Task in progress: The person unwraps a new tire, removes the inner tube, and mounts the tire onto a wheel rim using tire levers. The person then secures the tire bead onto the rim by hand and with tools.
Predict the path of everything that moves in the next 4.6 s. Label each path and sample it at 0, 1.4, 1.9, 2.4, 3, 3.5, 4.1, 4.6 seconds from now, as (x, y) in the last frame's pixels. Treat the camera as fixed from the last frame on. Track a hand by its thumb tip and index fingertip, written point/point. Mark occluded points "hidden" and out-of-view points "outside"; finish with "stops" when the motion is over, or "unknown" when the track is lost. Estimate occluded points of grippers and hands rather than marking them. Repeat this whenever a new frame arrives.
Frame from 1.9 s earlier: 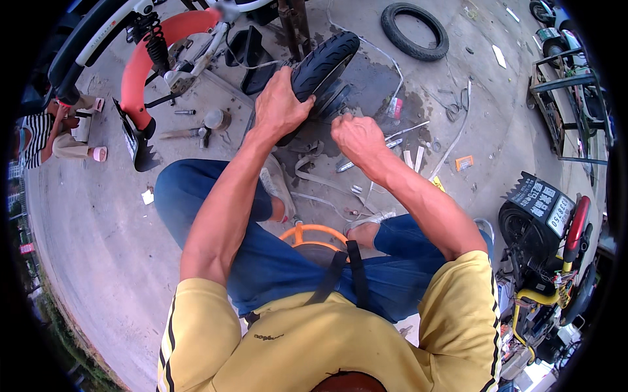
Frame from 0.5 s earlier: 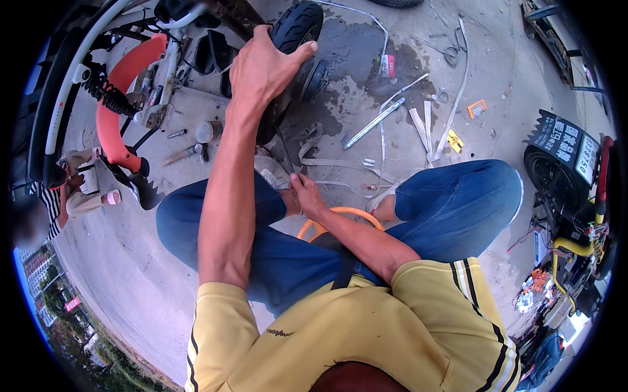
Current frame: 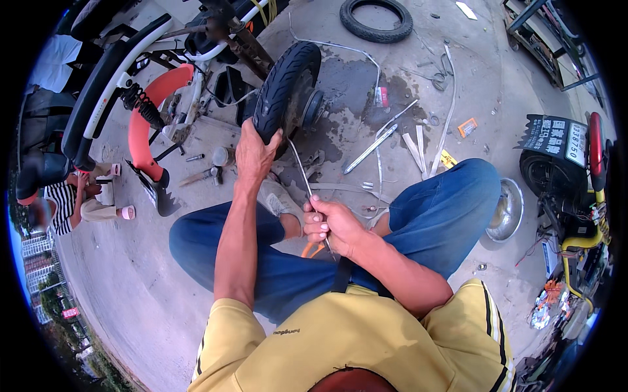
long flat metal tire lever: (305, 181) (465, 13) (374, 65) (485, 36) (498, 44) (387, 126) (366, 148) (356, 148)
left hand: (281, 131)/(254, 119) (290, 135)/(253, 118) (286, 150)/(254, 139) (280, 159)/(255, 148) (284, 158)/(260, 147) (291, 130)/(255, 109) (284, 127)/(262, 123) (282, 136)/(259, 131)
right hand: (312, 197)/(309, 210) (404, 75)/(388, 76) (354, 122)/(352, 122) (388, 95)/(374, 84) (388, 91)/(373, 90) (366, 166)/(362, 173) (354, 202)/(366, 191) (326, 224)/(329, 218)

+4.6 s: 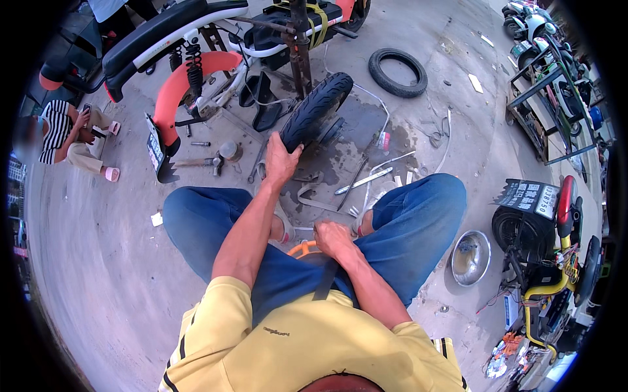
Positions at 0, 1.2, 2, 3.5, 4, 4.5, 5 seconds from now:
scooter wheel with black tire: (317, 113) (313, 120) (311, 124) (314, 126) (310, 122) (295, 106) (299, 114)
orange-framed stool: (310, 254) (310, 254) (310, 254) (310, 254) (291, 262) (261, 248) (241, 237)
left hand: (301, 145)/(283, 134) (292, 143)/(296, 146) (270, 140)/(271, 143) (262, 216)/(254, 220) (297, 245)/(286, 254) (254, 244)/(249, 251) (221, 181)/(217, 171)
right hand: (316, 234)/(320, 229) (322, 104)/(334, 78) (336, 80)/(353, 73) (321, 83)/(345, 70) (329, 93)/(343, 78) (308, 105)/(323, 81) (303, 114)/(320, 89)

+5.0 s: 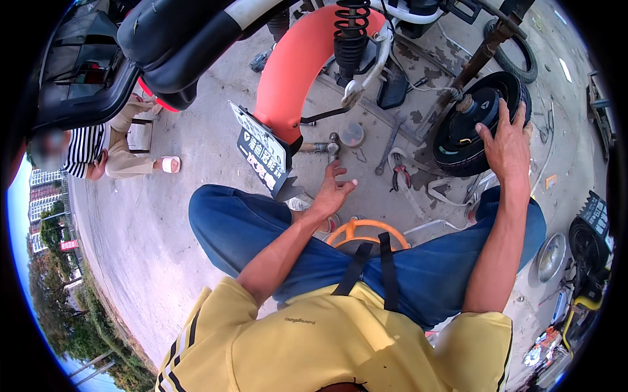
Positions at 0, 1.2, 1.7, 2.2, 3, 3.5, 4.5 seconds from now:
steel combination wrench: (389, 145) (389, 145) (389, 145) (389, 145) (395, 132) (424, 117) (425, 118)
small round plastic container: (351, 134) (351, 134) (351, 134) (359, 152) hidden hidden hidden
left hand: (354, 183)/(338, 165) (303, 137)/(293, 126) (344, 152)/(323, 136) (359, 169)/(356, 139) (393, 148)/(387, 144) (416, 122)/(413, 130) (418, 121)/(406, 143)
right hand: (484, 125)/(504, 99) (493, 124)/(518, 102) (496, 108)/(526, 98) (501, 107)/(529, 105) (518, 101)/(521, 115) (518, 99)/(519, 110) (502, 97)/(521, 111)

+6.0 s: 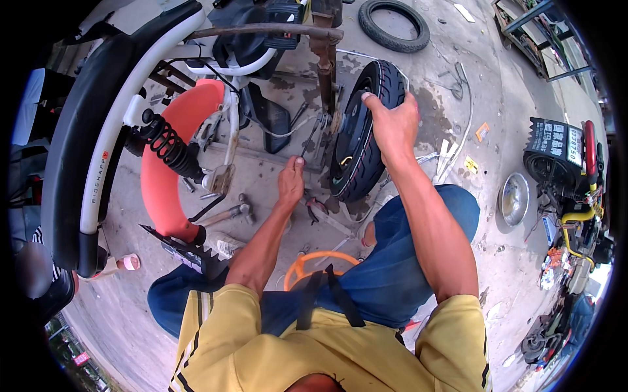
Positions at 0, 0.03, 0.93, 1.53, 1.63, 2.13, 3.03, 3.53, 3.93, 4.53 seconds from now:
steel combination wrench: (306, 147) (306, 147) (304, 144) (302, 150) (305, 148) (312, 160) (308, 147) (306, 153) (322, 185) (340, 218)
left hand: (299, 158)/(301, 164) (300, 156)/(302, 162) (310, 130)/(313, 132) (298, 171)/(294, 168) (299, 166)/(296, 162) (312, 155)/(315, 155) (302, 159)/(300, 166) (307, 137)/(307, 147) (319, 182)/(321, 186) (301, 149)/(299, 142)

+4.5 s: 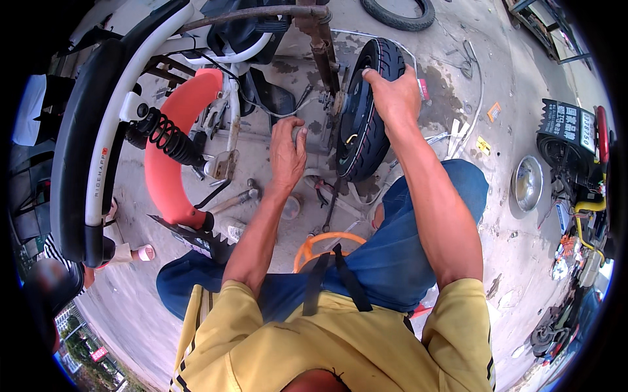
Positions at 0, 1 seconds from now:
left hand: (304, 132)/(301, 125) (312, 103)/(317, 93)

